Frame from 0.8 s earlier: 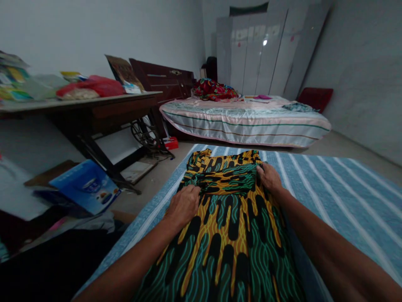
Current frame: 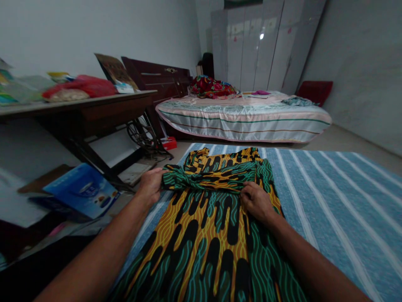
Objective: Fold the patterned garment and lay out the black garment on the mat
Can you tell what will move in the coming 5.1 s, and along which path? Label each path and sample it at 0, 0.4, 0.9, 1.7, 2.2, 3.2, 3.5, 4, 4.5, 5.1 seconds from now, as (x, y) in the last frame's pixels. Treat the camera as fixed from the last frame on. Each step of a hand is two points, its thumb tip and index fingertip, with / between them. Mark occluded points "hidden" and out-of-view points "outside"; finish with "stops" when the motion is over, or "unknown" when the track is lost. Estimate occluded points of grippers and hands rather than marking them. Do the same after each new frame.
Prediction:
green, yellow and black patterned garment: (217, 218) (218, 219) (215, 222) (214, 225) (213, 225) (213, 224) (213, 222) (215, 223) (216, 228) (207, 236)
right hand: (244, 194)/(241, 198) (247, 196)/(246, 199) (248, 198)/(246, 201) (249, 199)/(247, 202) (248, 198)/(247, 202) (248, 199)/(247, 202) (248, 199)/(247, 201) (248, 198)/(246, 201) (247, 199)/(245, 201) (196, 214)/(195, 208)

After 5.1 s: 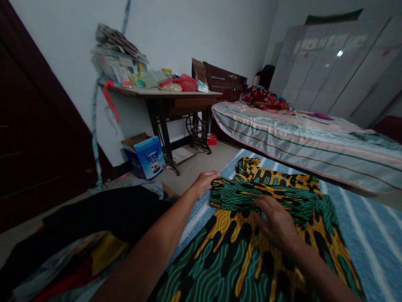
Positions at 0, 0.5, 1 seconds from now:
left hand: (223, 175)/(221, 178) (221, 176)/(220, 179) (213, 177)/(210, 190)
right hand: (254, 212)/(252, 206) (225, 197)/(223, 200) (228, 192)/(226, 196)

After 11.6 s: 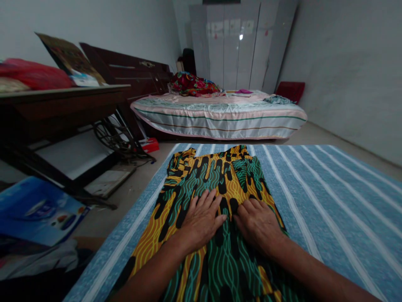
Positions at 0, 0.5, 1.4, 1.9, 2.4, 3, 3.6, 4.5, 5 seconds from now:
green, yellow and black patterned garment: (210, 218) (210, 218) (210, 218) (210, 218) (210, 218) (210, 218) (210, 218) (216, 238) (217, 240)
left hand: (224, 217)/(222, 198) (231, 188)/(234, 190) (233, 187)/(235, 192) (212, 175)/(214, 180) (117, 200)/(121, 199) (205, 205)/(207, 206) (220, 218)/(221, 202) (225, 221)/(224, 201) (225, 222)/(224, 202)
right hand: (237, 215)/(241, 217) (237, 214)/(239, 218) (237, 214)/(240, 219) (236, 214)/(239, 218) (237, 215)/(240, 219) (237, 215)/(241, 219) (239, 214)/(243, 215) (257, 228)/(254, 233) (263, 229)/(260, 234)

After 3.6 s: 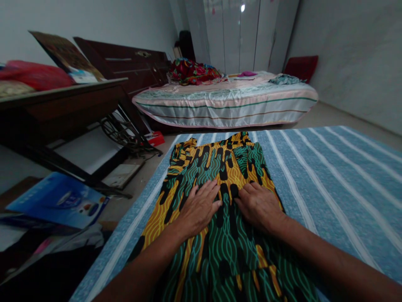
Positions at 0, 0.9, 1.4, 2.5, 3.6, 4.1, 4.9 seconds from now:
green, yellow and black patterned garment: (215, 203) (216, 220) (216, 222) (220, 226) (216, 237) (217, 240) (222, 245)
left hand: (219, 203)/(221, 188) (224, 206)/(223, 187) (224, 207)/(223, 188) (250, 209)/(238, 187) (251, 211)/(239, 186) (252, 211)/(239, 187) (237, 270)/(237, 251)
right hand: (237, 199)/(242, 200) (254, 211)/(252, 215) (260, 212)/(258, 217) (269, 233)/(262, 229) (275, 268)/(293, 292) (271, 267)/(285, 289) (301, 263)/(264, 250)

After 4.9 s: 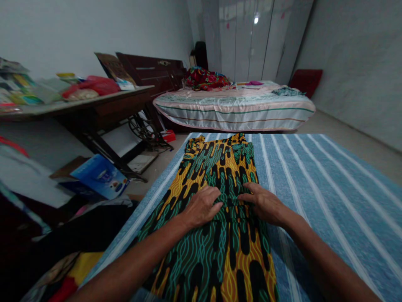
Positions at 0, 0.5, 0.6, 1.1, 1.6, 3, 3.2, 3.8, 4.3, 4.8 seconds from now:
green, yellow and black patterned garment: (215, 196) (215, 197) (214, 197) (214, 197) (214, 197) (210, 188) (210, 184) (214, 178) stops
left hand: (221, 203)/(223, 197) (216, 221)/(219, 211) (214, 220)/(219, 213) (212, 224)/(211, 211) (208, 212)/(213, 210) (227, 183)/(226, 178) (235, 162)/(233, 157) (242, 152)/(235, 148) (248, 152)/(249, 151) (254, 151)/(251, 147)
right hand: (257, 204)/(239, 199) (251, 209)/(237, 205) (251, 209)/(237, 205) (249, 210)/(238, 206) (248, 209)/(238, 206) (230, 215)/(229, 201) (228, 216)/(228, 200) (230, 215)/(229, 198) (232, 206)/(228, 198) (228, 208)/(228, 199)

